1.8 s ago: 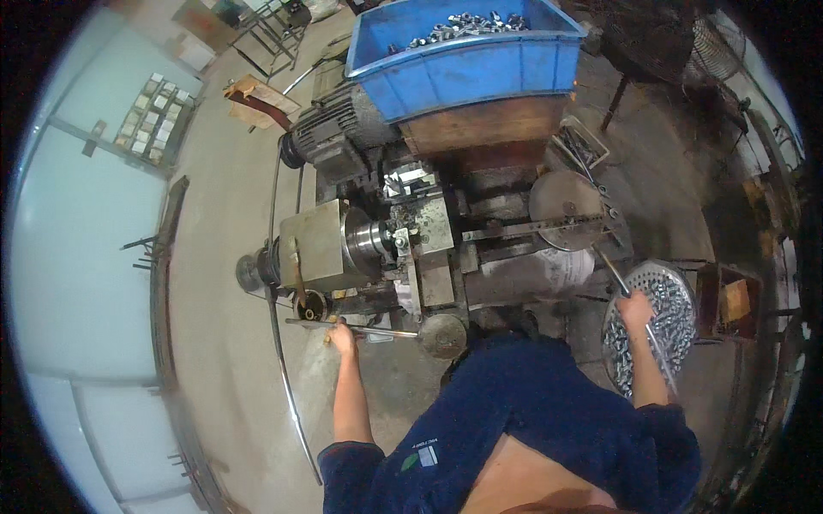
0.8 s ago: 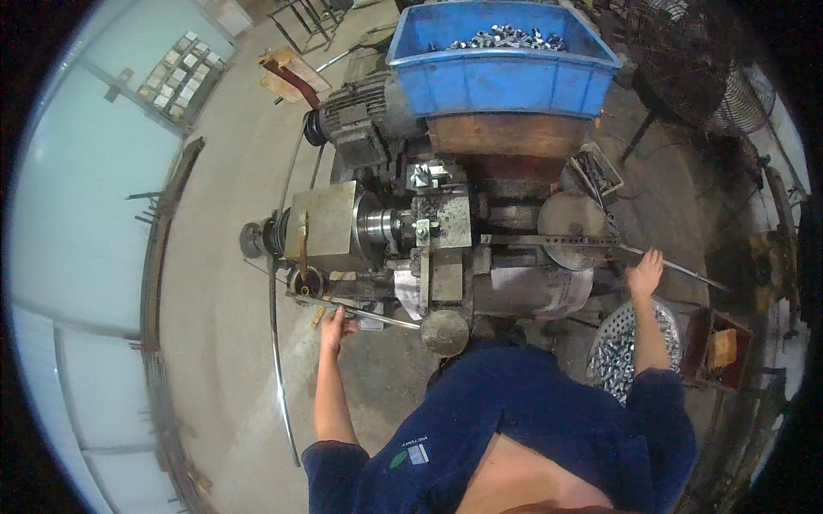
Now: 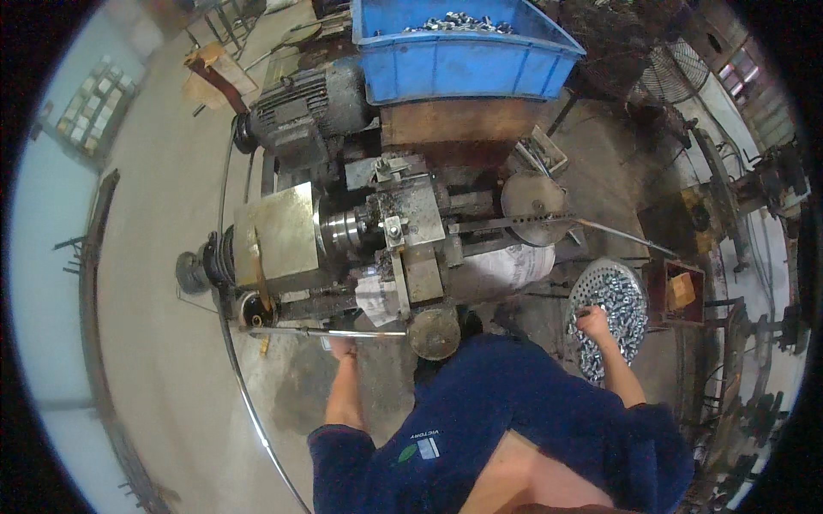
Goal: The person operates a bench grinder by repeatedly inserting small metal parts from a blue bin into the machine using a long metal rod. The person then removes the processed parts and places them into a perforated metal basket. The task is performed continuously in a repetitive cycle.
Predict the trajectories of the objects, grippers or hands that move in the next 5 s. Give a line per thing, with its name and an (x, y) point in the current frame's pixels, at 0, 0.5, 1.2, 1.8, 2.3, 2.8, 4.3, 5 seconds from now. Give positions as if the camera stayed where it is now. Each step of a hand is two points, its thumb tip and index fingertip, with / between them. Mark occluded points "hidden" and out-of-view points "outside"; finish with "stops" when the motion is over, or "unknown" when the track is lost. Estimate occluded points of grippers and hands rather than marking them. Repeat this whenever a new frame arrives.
long curved steel clamping lever: (246, 401) (246, 401) (278, 401) (260, 366) (254, 371) (246, 366) (275, 382) (278, 386)
small metal fitting: (368, 229) (368, 229) (356, 227) (429, 31) hidden hidden hidden hidden
small metal fitting: hidden hidden hidden hidden hidden (601, 294) (373, 221) (361, 222)
left hand: (347, 329)/(333, 326) (345, 349)/(337, 345) (294, 435)/(304, 441) (286, 383)/(287, 389) (268, 384)/(266, 382) (261, 381)/(261, 384) (306, 410)/(295, 414) (302, 409)/(297, 411)
right hand: (580, 323)/(581, 315) (522, 224)/(512, 208) (370, 244)/(368, 230) (446, 92)/(431, 50) (576, 233)/(571, 216) (600, 299)/(601, 297) (394, 239)/(382, 233) (367, 230)/(373, 223)

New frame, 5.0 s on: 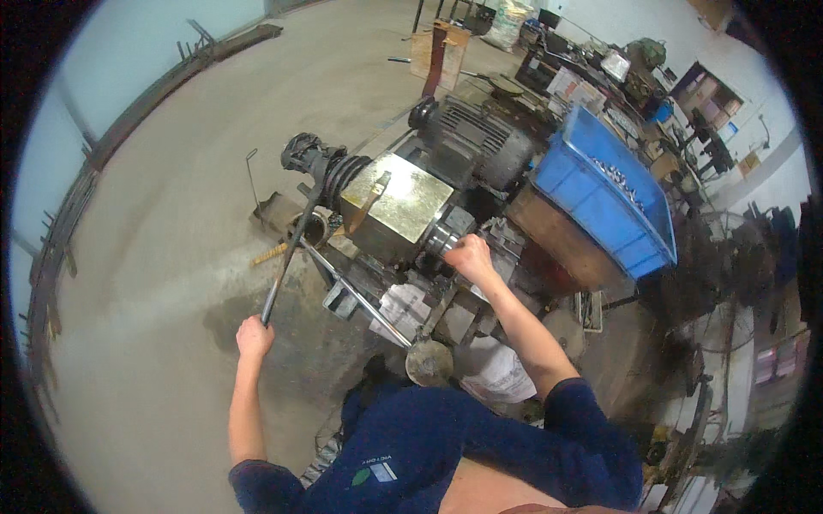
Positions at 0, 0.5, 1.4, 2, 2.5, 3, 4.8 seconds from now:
long curved steel clamping lever: (274, 293) (224, 253) (234, 280) stops
straight steel carriage feed lever: (614, 421) (614, 421) (614, 421) (603, 421) (550, 442) (554, 436) (617, 429)
left hand: (269, 326)/(262, 324) (207, 277)/(205, 271) (324, 296)/(320, 289) (324, 265)/(321, 274) (332, 263)/(328, 274) (333, 265)/(325, 283) (333, 312)/(333, 300)
right hand: (453, 256)/(459, 255) (462, 256)/(466, 252) (561, 382)/(568, 371) (581, 407)/(589, 405) (537, 432)/(543, 433) (541, 430)/(546, 431) (550, 400)/(555, 390)

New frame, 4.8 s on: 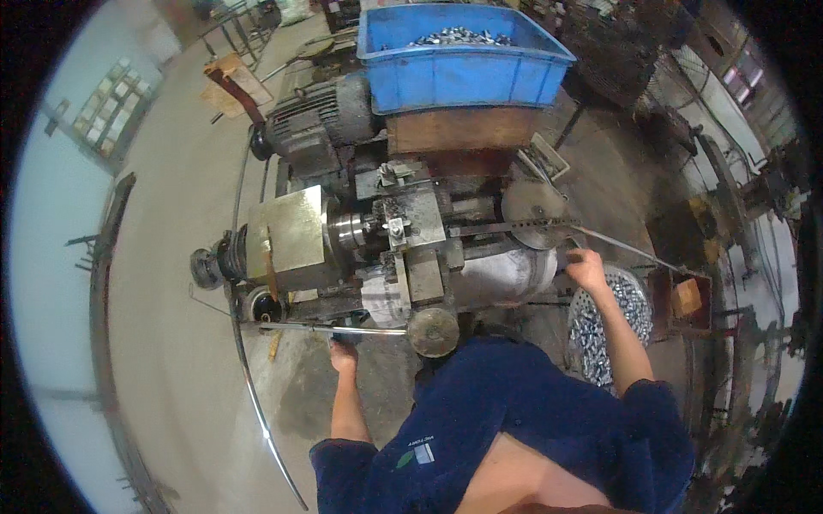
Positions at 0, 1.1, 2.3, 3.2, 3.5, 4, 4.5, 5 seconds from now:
long curved steel clamping lever: (256, 405) (259, 400) (281, 377) (277, 377) stops
small metal fitting: (373, 229) (360, 235) (395, 177) (451, 43) (458, 38) stops
left hand: (347, 344)/(339, 335) (271, 442)/(280, 448) (302, 394)/(300, 392) stops
right hand: (570, 269)/(568, 255) (369, 249)/(368, 236) (412, 197)/(409, 182) (457, 38)/(466, 37) (466, 39)/(472, 37) stops

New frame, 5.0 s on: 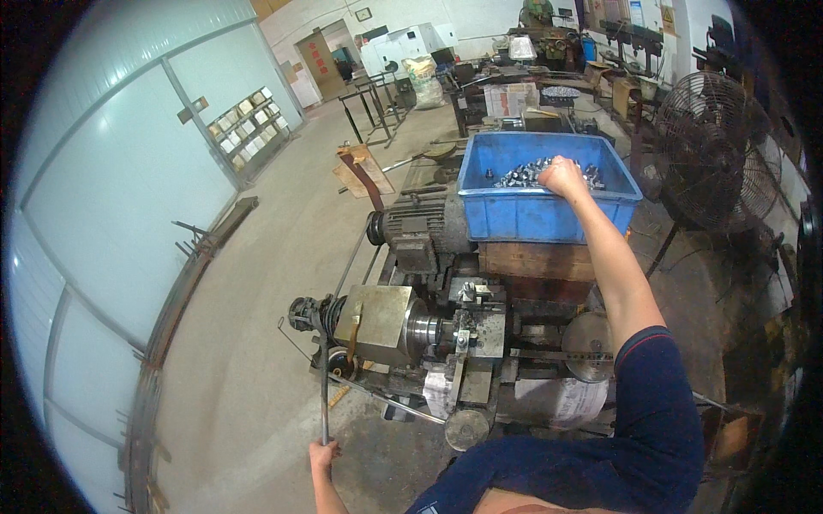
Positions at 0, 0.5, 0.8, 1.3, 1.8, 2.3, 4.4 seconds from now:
long curved steel clamping lever: (324, 414) (323, 413) (325, 414) (324, 414) (318, 415) (310, 394) (321, 458)
small metal fitting: hidden hidden hidden hidden hidden (634, 444) (475, 409)
left hand: (336, 442)/(333, 441) (335, 443)/(333, 441) (336, 443)/(335, 441) (335, 444)/(334, 442) (327, 438)/(325, 433) (321, 425)/(322, 423) (474, 411)/(473, 405)
right hand: (550, 174)/(556, 171) (548, 172)/(550, 160) (548, 174)/(555, 168) (548, 172)/(554, 164) (614, 318)/(620, 291) (627, 449)/(632, 444) (486, 432)/(474, 421)

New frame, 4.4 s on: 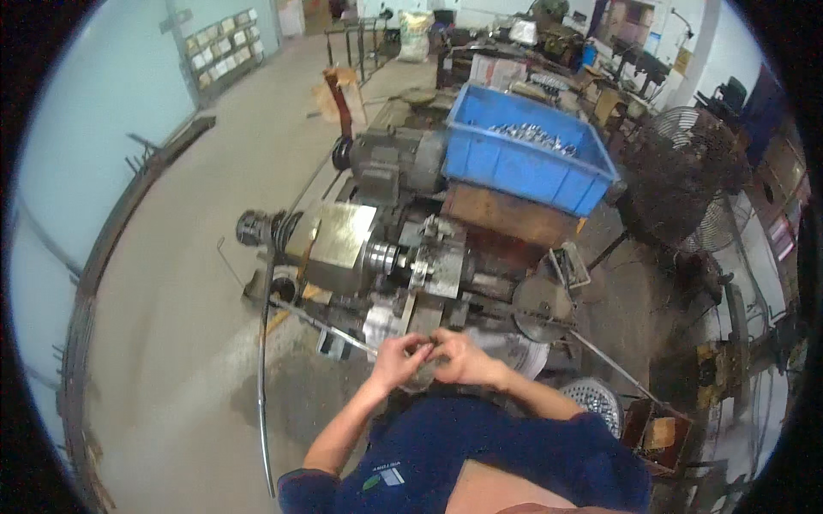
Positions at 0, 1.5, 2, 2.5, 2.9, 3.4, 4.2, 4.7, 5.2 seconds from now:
long curved steel clamping lever: (261, 385) (226, 354) (215, 328) (224, 344) stops
straight steel carriage feed lever: (617, 369) (617, 369) (617, 369) (617, 369) (620, 373) (596, 395) (589, 404) (629, 362) (617, 360)
small metal fitting: (431, 344) (406, 259) stops
left hand: (427, 347)/(426, 342) (220, 373)/(218, 371) (214, 339)/(211, 334) (318, 349)/(314, 345) (304, 339)/(303, 337) (309, 313)/(309, 320) (309, 316)/(308, 325) (301, 332)/(302, 337) (322, 350)/(317, 338)
right hand: (440, 371)/(427, 358) (403, 266)/(410, 261) (427, 279)/(427, 268) (538, 334)/(540, 325) (603, 369)/(612, 359) (589, 392)/(593, 394) (577, 402)/(584, 400) (578, 368)/(599, 348) (535, 420)/(540, 416)

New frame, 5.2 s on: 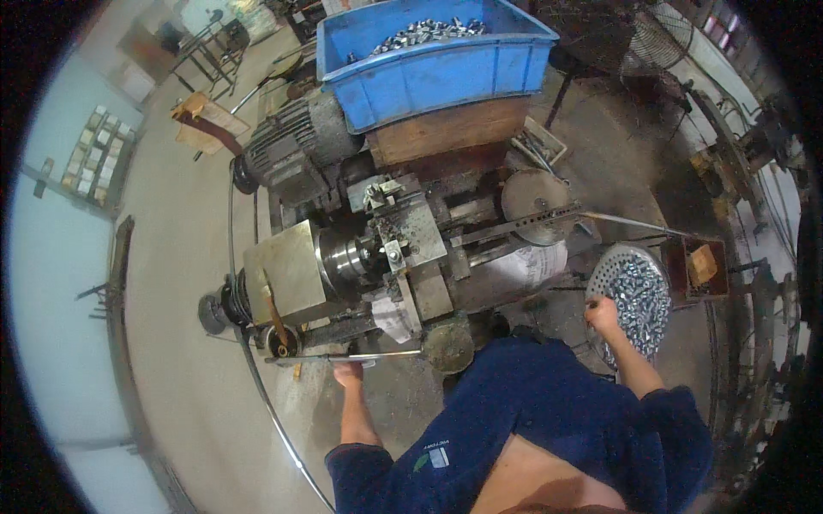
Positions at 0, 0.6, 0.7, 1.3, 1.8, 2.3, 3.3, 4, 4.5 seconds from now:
long curved steel clamping lever: (274, 421) (274, 421) (274, 421) (290, 429) (307, 408) (294, 393) (286, 398) (309, 403) (325, 432)
small metal fitting: (372, 254) (372, 254) (372, 254) (363, 252) (370, 249) (397, 17) hidden hidden hidden
small metal fitting: hidden hidden hidden hidden hidden hidden (599, 294) (581, 276) (464, 325)
left hand: (357, 357)/(346, 349) (370, 356)/(359, 357) (374, 361)/(368, 360) (301, 458)/(307, 461) (337, 432)/(327, 438) (320, 407)/(319, 405) (308, 414)/(309, 414) (318, 395)/(311, 389) (450, 318)/(464, 322)
right hand: (586, 312)/(588, 305) (540, 249)/(535, 232) (499, 250)/(489, 232) (375, 270)/(374, 257) (379, 262)/(378, 248) (416, 69)/(392, 40) (600, 301)/(603, 299) (581, 288)/(582, 283) (488, 346)/(474, 341)

